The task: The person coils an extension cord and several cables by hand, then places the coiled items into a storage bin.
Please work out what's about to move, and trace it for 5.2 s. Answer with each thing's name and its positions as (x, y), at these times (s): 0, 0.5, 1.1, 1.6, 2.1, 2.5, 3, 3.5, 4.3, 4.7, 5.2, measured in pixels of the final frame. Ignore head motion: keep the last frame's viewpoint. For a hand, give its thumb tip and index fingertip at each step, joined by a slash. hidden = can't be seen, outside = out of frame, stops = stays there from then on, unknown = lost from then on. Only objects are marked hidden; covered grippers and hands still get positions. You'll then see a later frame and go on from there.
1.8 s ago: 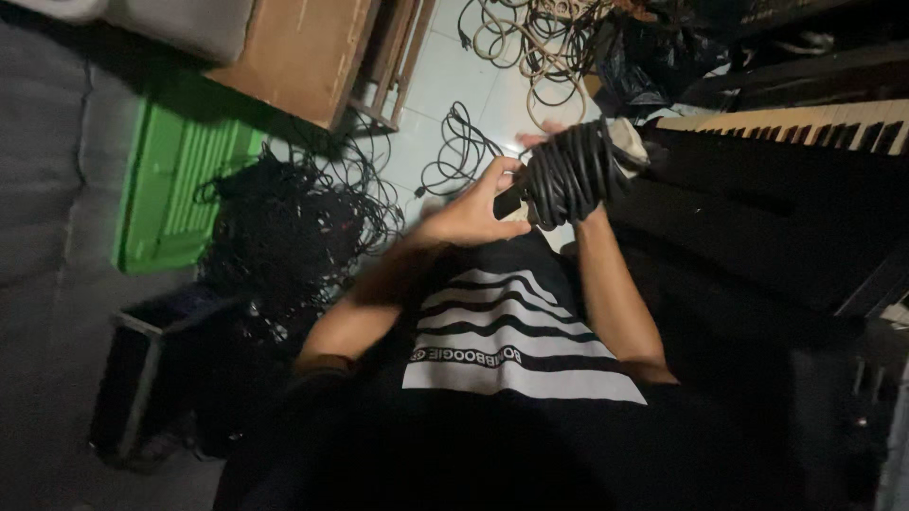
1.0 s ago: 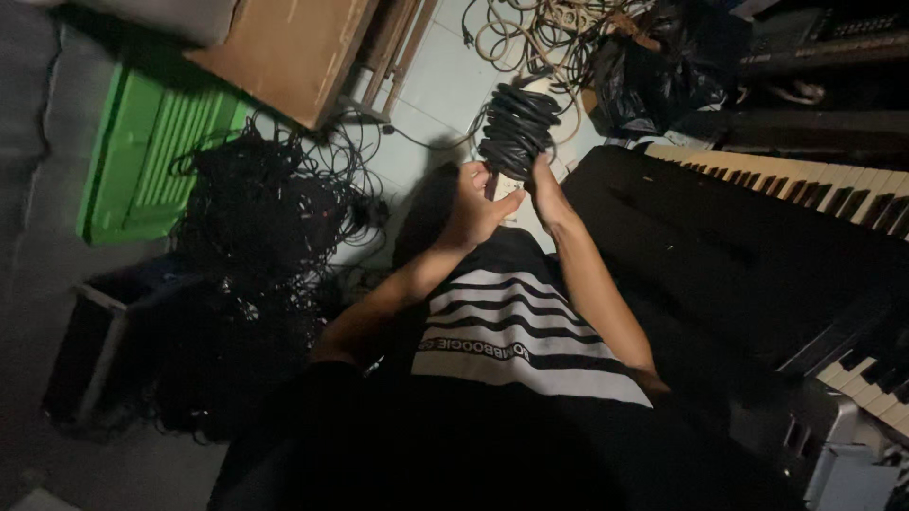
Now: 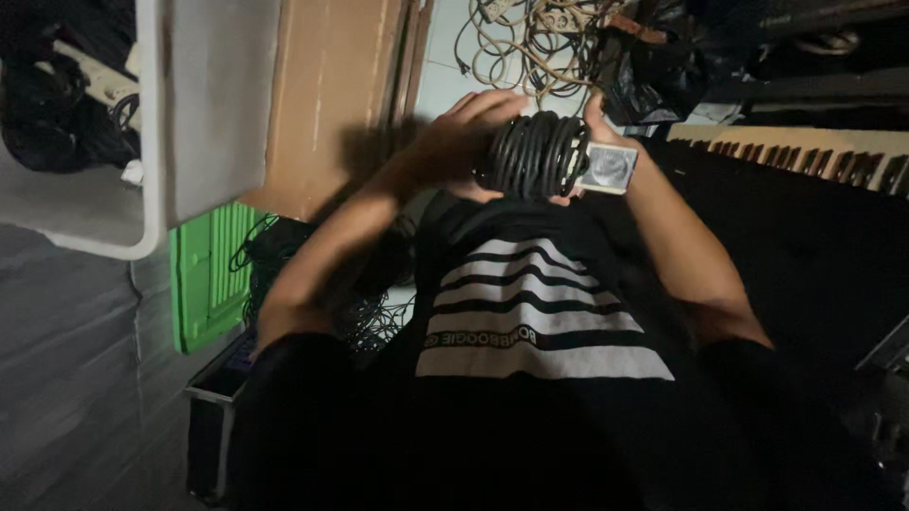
white power strip with black extension cord: (540, 156) (535, 171) (517, 139) (493, 136) (508, 127) (479, 170) (359, 196) (316, 190) (363, 160) (313, 193) (313, 176)
left hand: (505, 197)/(530, 116) (507, 212)/(515, 136) (508, 180)/(496, 118) (473, 193)/(462, 132) (504, 193)/(493, 129) (448, 225)/(435, 159) (373, 249)/(328, 195) (318, 227)/(293, 186) (365, 182)/(346, 143) (308, 161)/(287, 151) (338, 196)/(324, 164)
right hand: (589, 106)/(540, 141) (561, 94)/(597, 104) (568, 180)/(553, 167) (556, 181)/(552, 162) (573, 164)/(576, 157) (538, 145)/(529, 110) (399, 188)/(371, 143) (347, 164)/(321, 143) (391, 146)/(398, 128) (327, 213)/(322, 164) (339, 198)/(315, 172)

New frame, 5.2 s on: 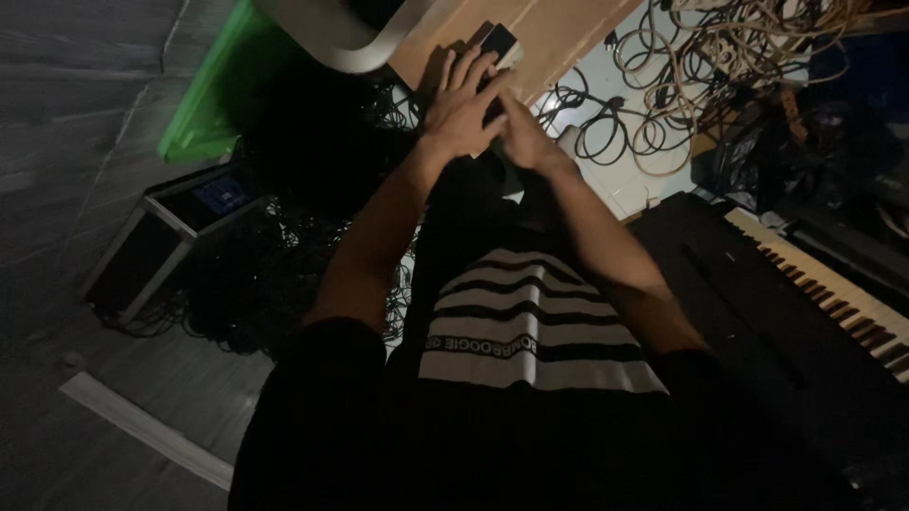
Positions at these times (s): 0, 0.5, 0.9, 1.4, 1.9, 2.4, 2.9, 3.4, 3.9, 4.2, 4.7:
white power strip with black extension cord: (486, 82) (472, 71) (469, 97) (471, 92) (437, 68) (439, 73) (444, 89) (434, 82) (431, 85) (425, 79) (422, 81)
left hand: (495, 119)/(504, 76) (494, 106)/(495, 74) (555, 154)/(571, 111) (567, 128)/(559, 121) (530, 120)/(526, 108) (517, 120)/(523, 104) (559, 168)/(562, 155) (540, 146)/(540, 125) (539, 94)/(532, 78) (550, 102)/(537, 93) (525, 124)/(532, 112)
right hand: (497, 122)/(494, 80) (594, 148)/(596, 153) (564, 156)/(566, 144) (624, 145)/(619, 125) (788, 163)/(786, 153) (597, 160)/(597, 155) (566, 157)/(567, 157) (569, 169)/(577, 168) (634, 193)/(639, 202) (611, 174)/(611, 185) (562, 145)/(568, 150)

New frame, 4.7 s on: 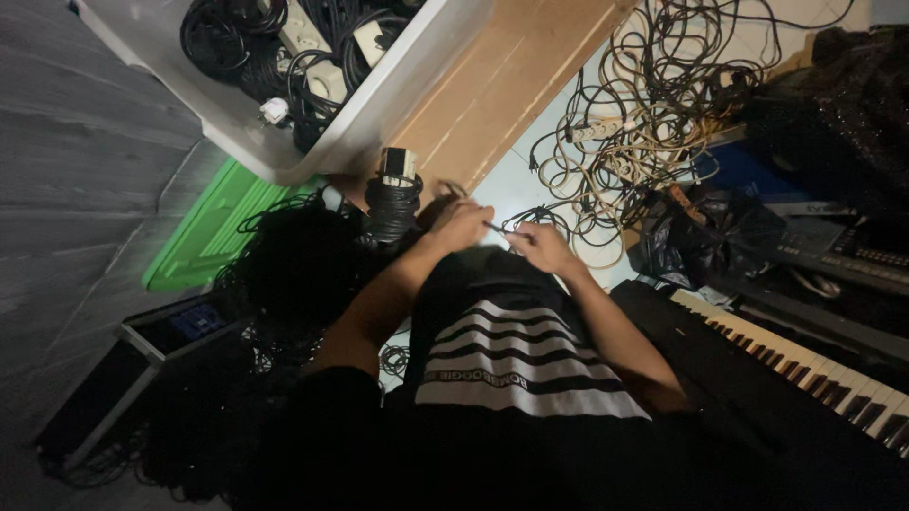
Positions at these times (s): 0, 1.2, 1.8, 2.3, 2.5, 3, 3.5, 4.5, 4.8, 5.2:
white power strip with black extension cord: (393, 202) (395, 199) (394, 203) (399, 212) (411, 206) (440, 208) (486, 217) (444, 205) (443, 197) (447, 193)
left hand: (482, 227)/(487, 217) (471, 228)/(472, 220) (516, 222)/(523, 215) (491, 208)/(494, 208) (499, 223)/(509, 202) (549, 196)/(554, 195) (568, 220)/(577, 197) (475, 228)/(446, 218) (449, 226)/(423, 224) (442, 215)/(434, 180)
right hand: (512, 237)/(519, 241) (530, 224)/(527, 217) (524, 227)/(522, 235) (606, 262)/(604, 269) (650, 275)/(649, 282) (684, 260)/(690, 259) (576, 219)/(579, 198) (494, 235)/(494, 226) (468, 217)/(469, 211) (450, 206)/(487, 189)

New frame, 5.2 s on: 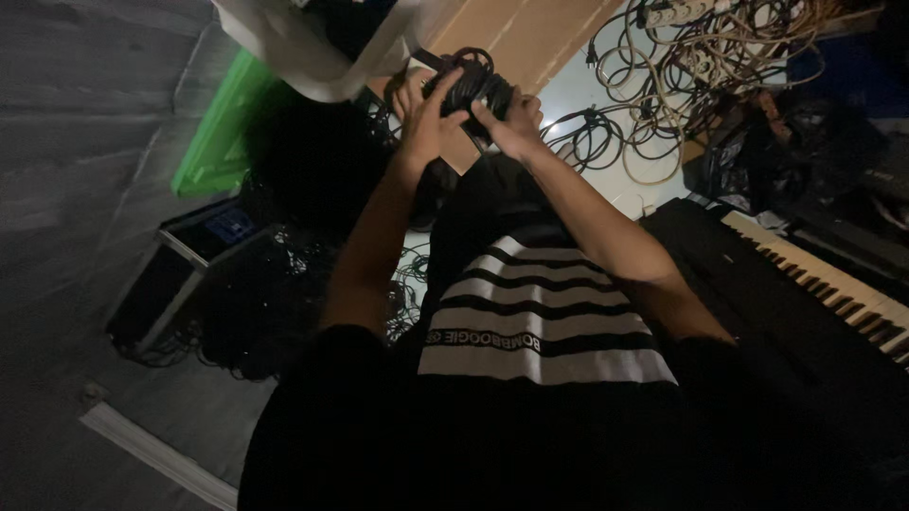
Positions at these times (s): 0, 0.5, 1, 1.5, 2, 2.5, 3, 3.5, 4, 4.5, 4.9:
white power strip with black extension cord: (470, 92) (479, 93) (504, 102) (530, 137) (542, 99) (562, 193) (595, 128) (568, 184) (555, 36) (601, 149) (579, 64)
left hand: (463, 121)/(455, 75) (434, 95)/(454, 45) (487, 134)/(487, 58) (510, 164)/(530, 94) (520, 142)/(514, 66) (526, 199)/(558, 150) (548, 148)/(564, 82) (535, 145)/(571, 134) (489, 49)/(518, 3) (568, 161)/(579, 88) (543, 77)/(537, 22)
right hand: (474, 109)/(520, 89) (477, 143)/(524, 75) (510, 127)/(531, 83) (548, 161)/(567, 98) (470, 207)/(480, 205) (570, 159)/(576, 117) (557, 163)/(550, 184) (607, 124)/(632, 140) (626, 198)/(622, 216) (590, 131)/(592, 141) (548, 229)/(557, 208)

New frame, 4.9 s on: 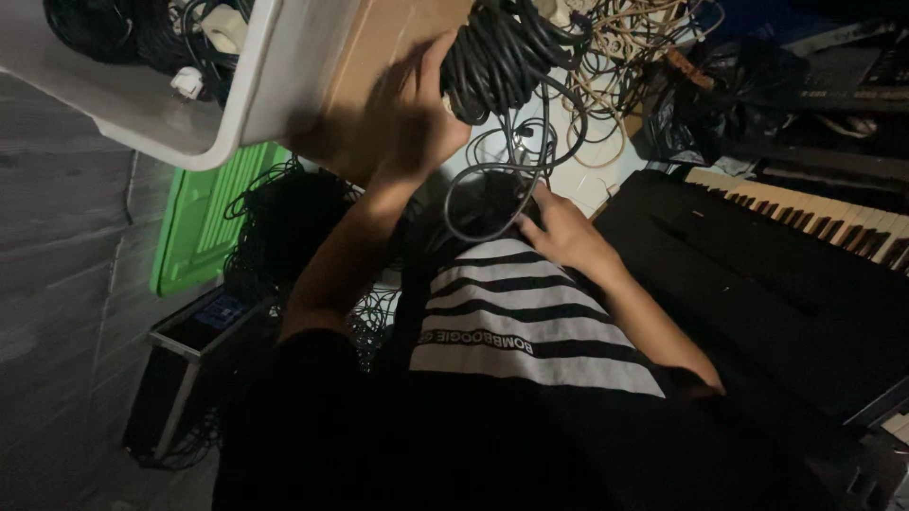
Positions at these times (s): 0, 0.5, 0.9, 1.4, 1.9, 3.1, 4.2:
white power strip with black extension cord: (504, 57) (532, 93) (556, 155) (520, 143) (567, 170) (546, 114) (467, 53)
left hand: (474, 77)/(451, 28) (469, 101)/(505, 45) (492, 172)/(509, 116) (486, 156)/(488, 115) (500, 179)/(494, 124) (505, 144)/(497, 99) (455, 109)/(436, 83)
right hand: (523, 217)/(527, 196) (548, 194)/(579, 189) (539, 82)/(556, 106) (546, 183)/(590, 180) (498, 120)/(519, 143) (534, 180)/(540, 181) (569, 190)/(565, 153)

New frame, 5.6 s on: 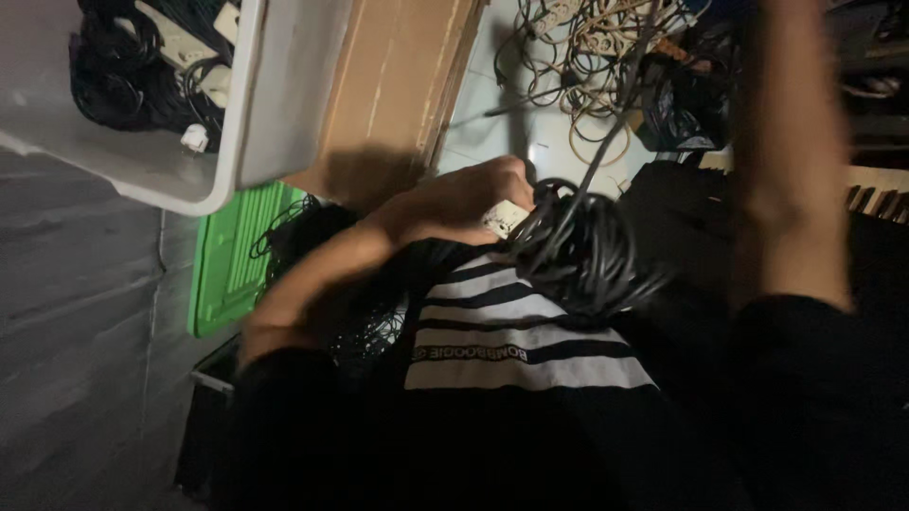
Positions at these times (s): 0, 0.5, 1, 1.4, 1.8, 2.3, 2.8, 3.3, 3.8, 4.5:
white power strip with black extension cord: (575, 248) (601, 117) (625, 159) (570, 109) (498, 7) (480, 72) (609, 169) (573, 155) (580, 82) (562, 46)
left hand: (509, 232)/(515, 221) (539, 151)/(514, 117) (563, 189)/(524, 147) (528, 170)/(490, 139) (467, 59)/(422, 33) (454, 91)/(451, 49) (539, 190)/(530, 147) (519, 181)/(518, 145) (514, 142)/(490, 104) (515, 101)/(490, 69)
right hand: (617, 47)/(631, 22) (536, 194)/(537, 166) (526, 149)/(525, 114) (521, 173)/(517, 144) (546, 206)/(553, 213) (717, 136)/(722, 148) (536, 148)/(544, 146) (635, 123)/(632, 149) (524, 157)/(521, 146) (570, 148)/(537, 192)

